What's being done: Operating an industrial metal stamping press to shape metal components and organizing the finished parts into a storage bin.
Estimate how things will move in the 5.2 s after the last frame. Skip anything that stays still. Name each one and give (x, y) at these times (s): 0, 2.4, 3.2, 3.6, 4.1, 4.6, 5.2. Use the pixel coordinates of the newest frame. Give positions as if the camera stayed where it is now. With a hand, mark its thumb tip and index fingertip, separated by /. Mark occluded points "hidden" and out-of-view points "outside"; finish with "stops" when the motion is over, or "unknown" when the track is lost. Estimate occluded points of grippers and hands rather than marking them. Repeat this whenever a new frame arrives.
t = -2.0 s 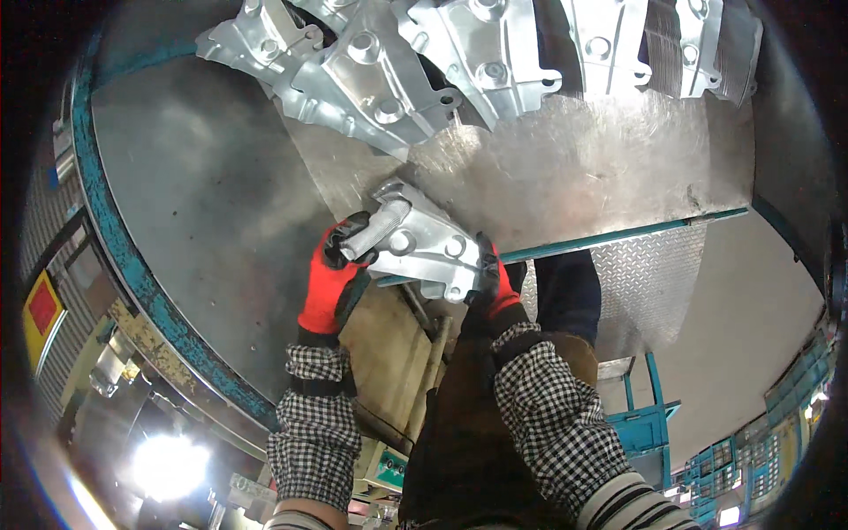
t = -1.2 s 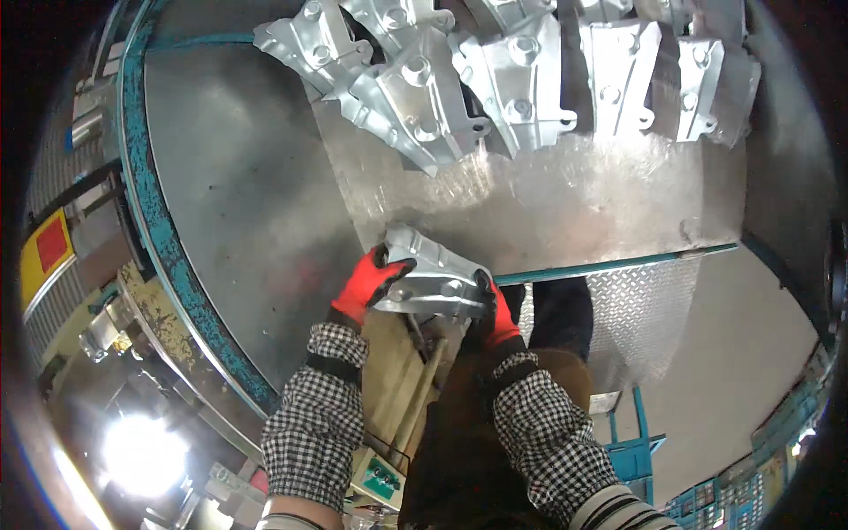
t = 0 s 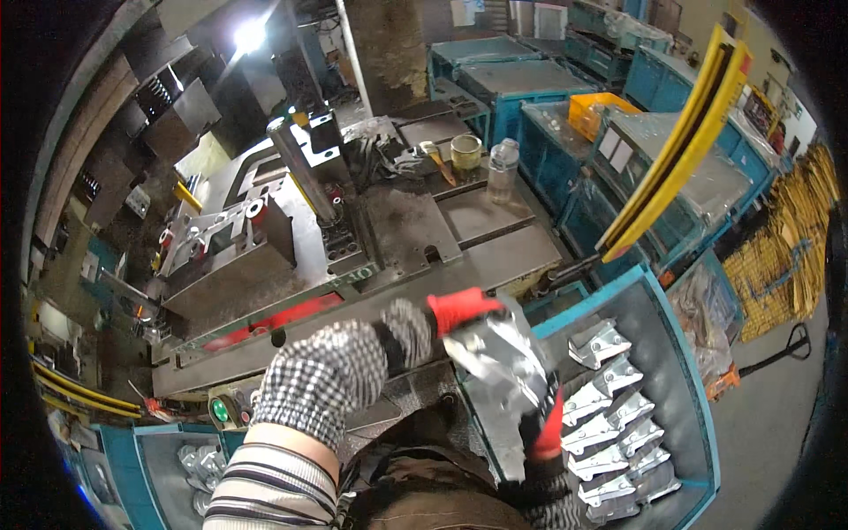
stack of stamped metal brackets: (498, 358) (365, 210) stops
stamped metal bracket: hidden hidden (416, 205) (439, 241) (214, 219) (236, 219) (200, 230)
left hand: (483, 327)/(503, 316) (247, 439)/(241, 433) (200, 420)/(194, 417) (217, 408)/(207, 409) (218, 404)/(208, 406) (215, 412)/(211, 412) (229, 417)/(216, 420)
right hand: (529, 400)/(546, 374) (443, 300)/(441, 292) (424, 204)/(437, 196) (457, 307)/(466, 286) (234, 199)/(235, 197) (245, 205)/(251, 199) (354, 384)/(361, 361)

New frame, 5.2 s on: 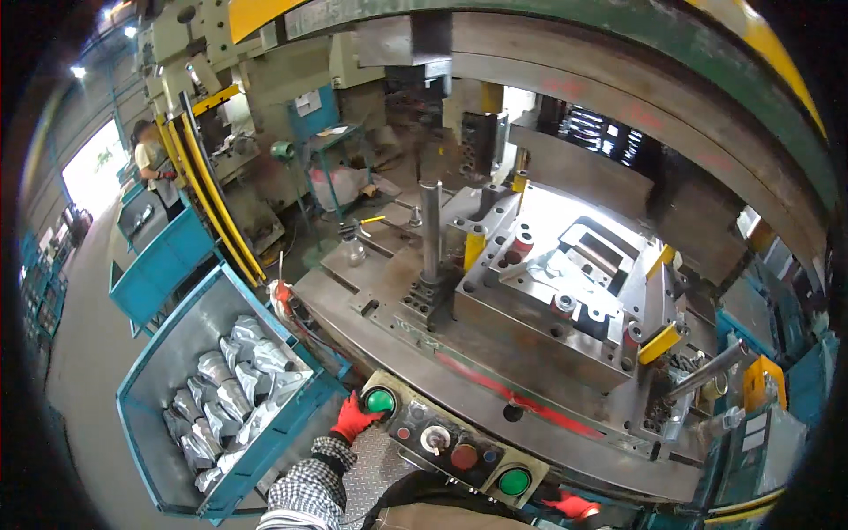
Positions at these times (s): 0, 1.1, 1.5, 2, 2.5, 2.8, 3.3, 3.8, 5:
stamped metal bracket: (570, 284) (570, 284) (570, 284) (570, 284) (565, 274) (540, 304) (459, 423) (458, 417) (450, 416)
stamped metal bracket: hidden hidden hidden hidden hidden hidden (678, 417) (690, 486) (552, 284)
left hand: (375, 415)/(347, 392) (367, 407)/(356, 389) (370, 409)/(361, 389) (524, 298)/(527, 273) (540, 240)/(540, 223) (478, 285)/(477, 261) (429, 408)/(428, 390) (420, 399)/(422, 382) (352, 403)/(335, 379)
right hand: (535, 500)/(547, 482) (500, 487)/(521, 474) (502, 487)/(520, 471) (512, 486)/(529, 472) (592, 499)/(602, 497) (669, 438)/(685, 439) (680, 421)/(686, 422) (675, 517)/(679, 506) (585, 285)/(599, 266)

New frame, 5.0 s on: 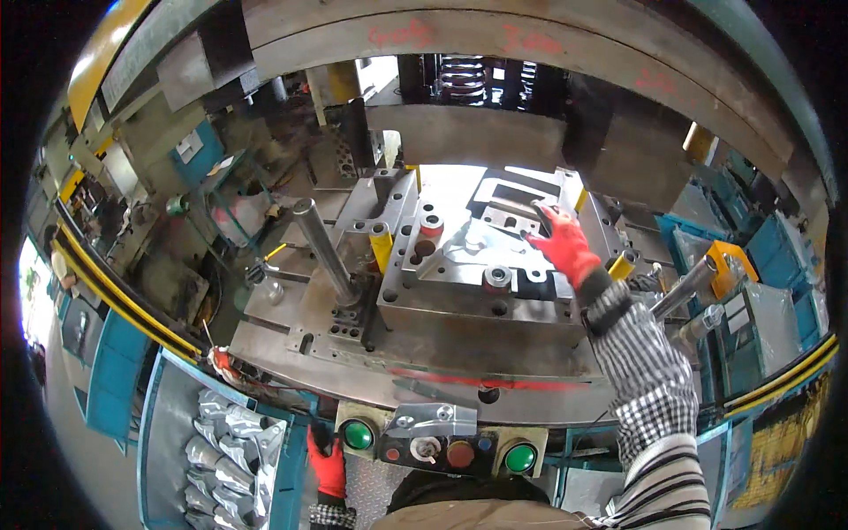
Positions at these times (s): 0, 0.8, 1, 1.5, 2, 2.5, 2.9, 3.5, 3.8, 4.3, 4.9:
stamped metal bracket: (496, 252) (511, 252) (511, 252) (511, 252) (511, 252) (500, 244) (497, 274) (458, 413) (438, 418) (439, 412) (445, 414)
stamped metal bracket: hidden hidden hidden hidden hidden hidden hidden (673, 332) (677, 370) (593, 325) (519, 248)
left hand: (339, 438)/(312, 421) (362, 432)/(341, 409) (359, 432)/(341, 409) (360, 434)/(344, 411) (387, 379)/(381, 362) (479, 223)/(471, 204) (430, 282)/(430, 258) (424, 420)/(418, 405) (401, 420)/(383, 404) (403, 403)/(395, 384) (408, 407)/(401, 387)
right hand: (533, 245)/(542, 220) (518, 462)/(544, 440) (518, 464)/(546, 441) (519, 464)/(541, 441) (516, 463)/(533, 437) (588, 456)/(595, 445) (669, 363)/(680, 359) (681, 343)/(683, 341) (691, 405)/(687, 395) (642, 346)/(639, 319) (553, 252)/(550, 241)

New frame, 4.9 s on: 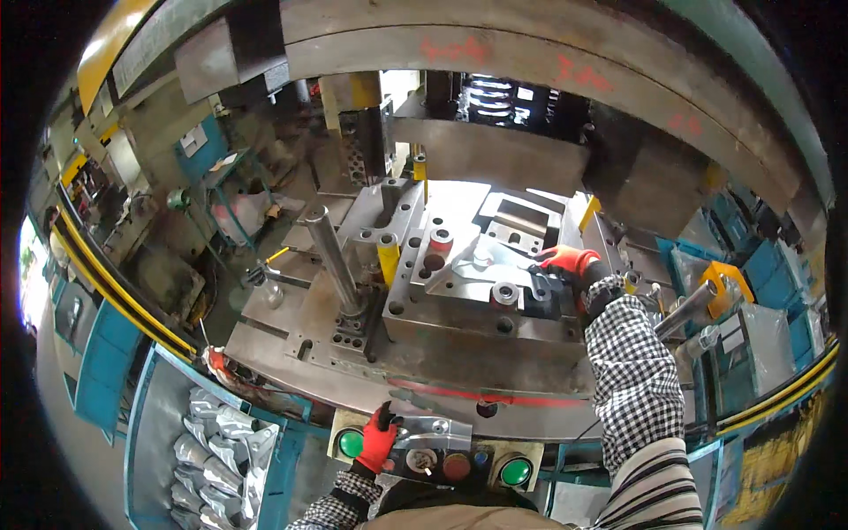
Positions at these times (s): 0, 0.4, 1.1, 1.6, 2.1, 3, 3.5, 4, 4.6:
stamped metal bracket: (504, 266) (505, 274) (505, 274) hidden hidden (508, 254) (443, 437) (428, 429) (427, 428)
stamped metal bracket: hidden hidden hidden hidden hidden hidden (640, 347) (654, 358) (598, 375)
left hand: (394, 422)/(386, 402) (355, 420)/(328, 394) (345, 445)/(325, 422) (346, 444)/(325, 421) (343, 437)/(336, 418) (478, 227)/(472, 217) (391, 439)/(389, 423) (393, 425)/(379, 415) (384, 425)/(381, 413)
right hand: (536, 271)/(533, 260) (545, 433)/(537, 401) (507, 471)/(526, 450) (507, 471)/(523, 449) (505, 472)/(520, 450) (642, 422)/(649, 414) (635, 365)/(637, 367) (670, 370)/(667, 366) (637, 391)/(638, 370)

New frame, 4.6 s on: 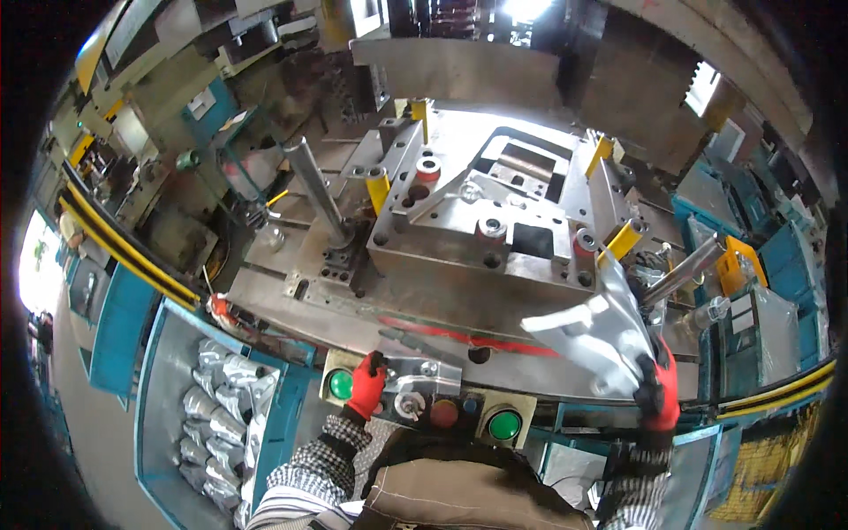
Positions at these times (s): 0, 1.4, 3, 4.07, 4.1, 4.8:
stamped metal bracket: (600, 331) (492, 206) (492, 206) (428, 372) (433, 379) (420, 376)
stamped metal bracket: hidden hidden hidden (649, 313) (655, 312) (675, 360)
left hand: (379, 365)/(377, 353) (337, 392)/(317, 369) (429, 247)/(425, 219) (384, 374)/(383, 358) (393, 382)/(391, 365) (381, 373)/(365, 353)
right hand: (640, 356)/(644, 332) (503, 427)/(519, 404) (509, 429)/(525, 404) (646, 332)/(643, 337) (647, 333)/(645, 338) (669, 416)/(679, 401)

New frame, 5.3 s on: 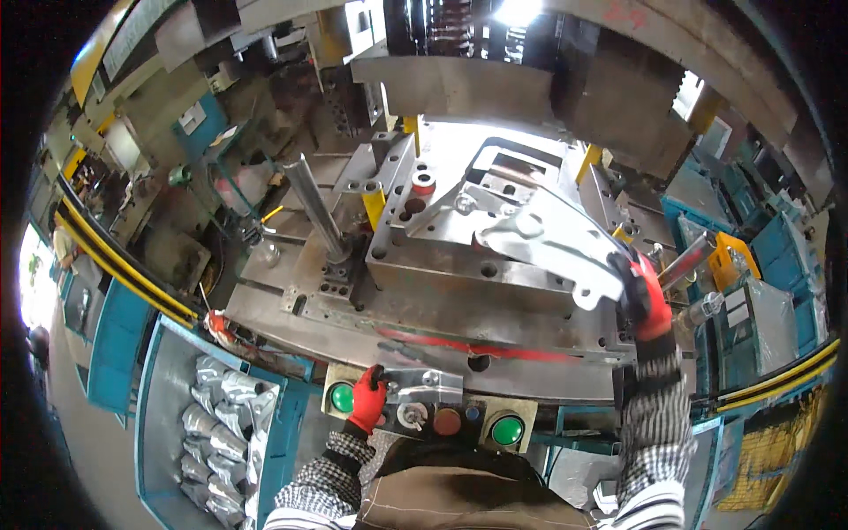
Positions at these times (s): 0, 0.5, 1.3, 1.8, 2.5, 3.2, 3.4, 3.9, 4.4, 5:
stamped metal bracket: (556, 244) (504, 219) (486, 215) (486, 215) (484, 213) (481, 211) (468, 210) (421, 234) (440, 371) (418, 382)
stamped metal bracket: hidden hidden hidden hidden hidden hidden hidden hidden (665, 312) (654, 404)
left hand: (380, 379)/(376, 365) (388, 379)/(382, 363) (343, 396)/(328, 372) (345, 397)/(329, 372) (343, 397)/(330, 375) (461, 194)/(453, 169) (463, 183)/(453, 166) (380, 249)/(367, 227) (404, 388)/(399, 373) (376, 382)/(370, 365)
right hand: (615, 275)/(608, 255) (552, 222)/(542, 211) (507, 431)/(541, 408) (506, 428)/(545, 403) (505, 427)/(543, 404) (551, 430)/(563, 420) (585, 437)/(590, 431) (649, 343)/(659, 341) (666, 321)/(673, 316) (670, 421)/(678, 401)

